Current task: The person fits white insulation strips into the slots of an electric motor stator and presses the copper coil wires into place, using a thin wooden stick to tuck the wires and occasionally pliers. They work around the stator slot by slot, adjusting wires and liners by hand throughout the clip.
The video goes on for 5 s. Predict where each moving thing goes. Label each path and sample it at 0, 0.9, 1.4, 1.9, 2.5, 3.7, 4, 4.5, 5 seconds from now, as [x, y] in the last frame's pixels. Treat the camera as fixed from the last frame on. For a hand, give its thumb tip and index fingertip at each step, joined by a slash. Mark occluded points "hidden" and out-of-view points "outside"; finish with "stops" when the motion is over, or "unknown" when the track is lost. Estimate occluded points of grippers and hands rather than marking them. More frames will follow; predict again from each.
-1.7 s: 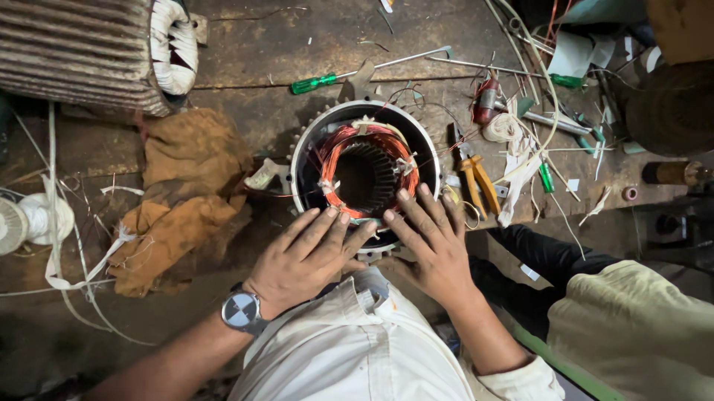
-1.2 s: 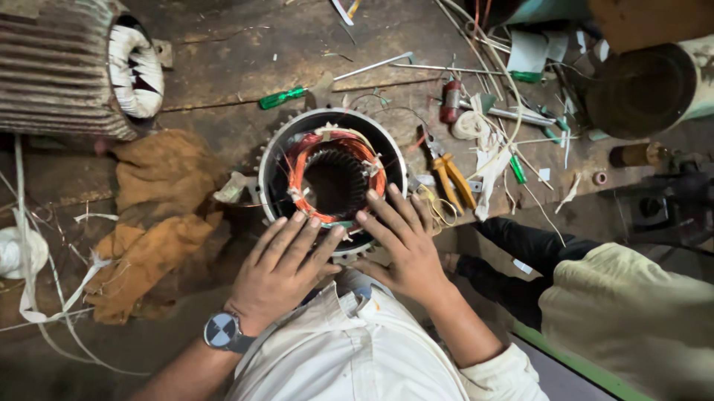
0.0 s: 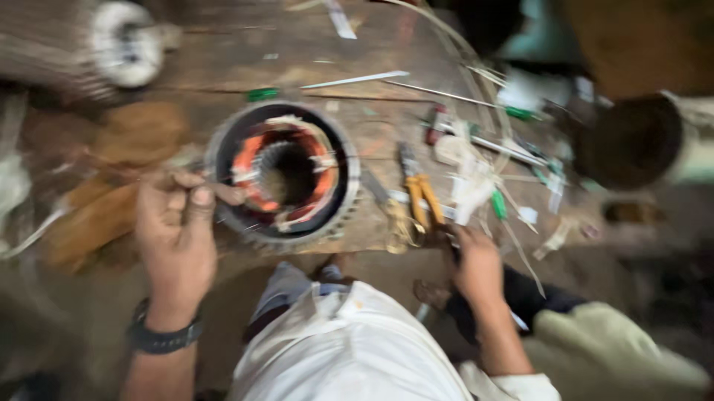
long white insulation sleeve: hidden hidden hidden hidden hidden [307, 228] [288, 234] [370, 267] [441, 178]
brass-handled scissors: [390, 212] [390, 212] [390, 212] [390, 212] [390, 212] [390, 212] [390, 212] [390, 212] [414, 260]
left hand: [207, 184]/[196, 181] [218, 243]/[196, 197] [265, 228]/[279, 212] [314, 228]/[308, 214] [230, 246]/[226, 244] [279, 259]/[285, 242] [278, 268]/[281, 241] [329, 274]/[338, 251] [430, 186]/[419, 177]
right hand: [447, 247]/[449, 225] [359, 219]/[345, 187] [350, 228]/[349, 217] [322, 233]/[327, 221] [498, 252]/[502, 240] [359, 268]/[347, 247] [309, 260]/[300, 238] [409, 249]/[395, 248] [404, 255]/[402, 259]

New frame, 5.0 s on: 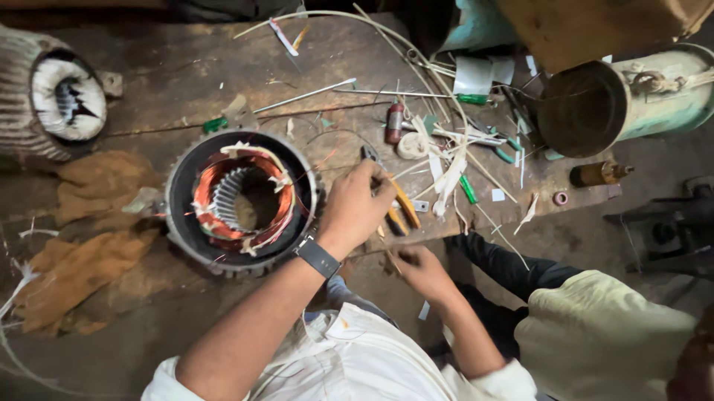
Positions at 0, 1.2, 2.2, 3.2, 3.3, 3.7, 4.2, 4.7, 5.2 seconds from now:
long white insulation sleeve: [399, 175] [418, 236] [460, 303] [506, 334] [496, 338] [456, 295] [357, 248] [232, 291] [206, 246]
brass-handled scissors: [393, 258] [391, 171] [405, 198] stops
left hand: [389, 184]/[379, 178] [422, 285]/[438, 283] [356, 317]/[371, 303] [376, 342]/[396, 321] [379, 347]/[390, 320] [328, 298]/[328, 264] [262, 259]/[276, 228] [232, 295]/[237, 280] [206, 271]/[196, 268]
right hand: [382, 255]/[382, 259] [442, 233]/[432, 230] [445, 304]/[456, 293] [455, 331]/[467, 318] [436, 332]/[450, 323] [409, 296]/[421, 285] [322, 258]/[327, 251] [309, 364]/[306, 354] [310, 394]/[294, 361]

